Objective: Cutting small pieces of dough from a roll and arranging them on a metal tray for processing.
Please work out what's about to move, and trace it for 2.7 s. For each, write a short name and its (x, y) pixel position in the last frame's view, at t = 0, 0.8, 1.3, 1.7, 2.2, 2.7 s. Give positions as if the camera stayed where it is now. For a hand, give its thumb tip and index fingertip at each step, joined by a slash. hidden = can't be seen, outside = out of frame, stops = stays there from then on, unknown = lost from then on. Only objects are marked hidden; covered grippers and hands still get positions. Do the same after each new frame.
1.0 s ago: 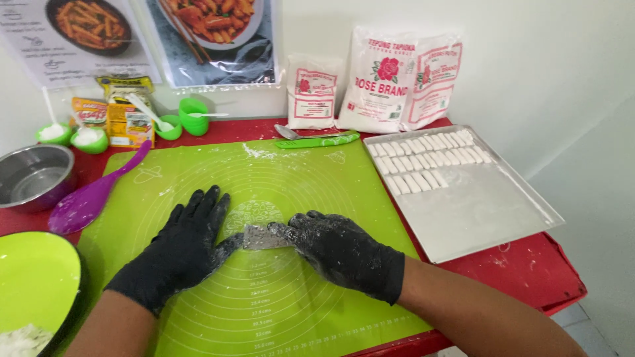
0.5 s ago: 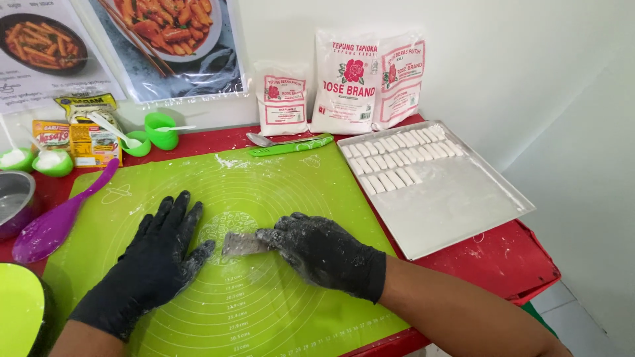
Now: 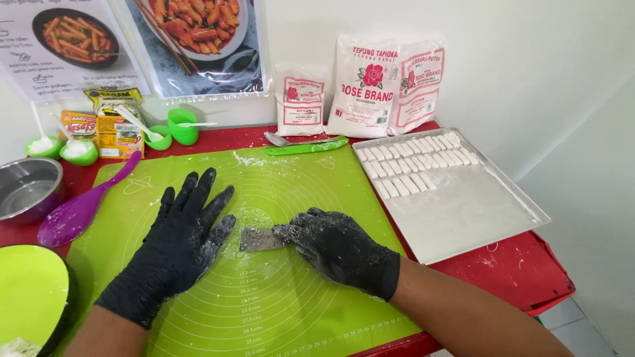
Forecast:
small metal dough scraper: (261, 239) (258, 243) (246, 221) (263, 218) (269, 203) (299, 197)
left hand: (227, 227)/(231, 192) (216, 199)/(209, 167) (163, 193)/(171, 193) (111, 184)/(94, 161) outside outside
right hand: (297, 245)/(274, 233) (291, 246)/(284, 241) (284, 240)/(263, 224) (290, 246)/(272, 218) (300, 218)/(259, 195) (321, 214)/(286, 188)

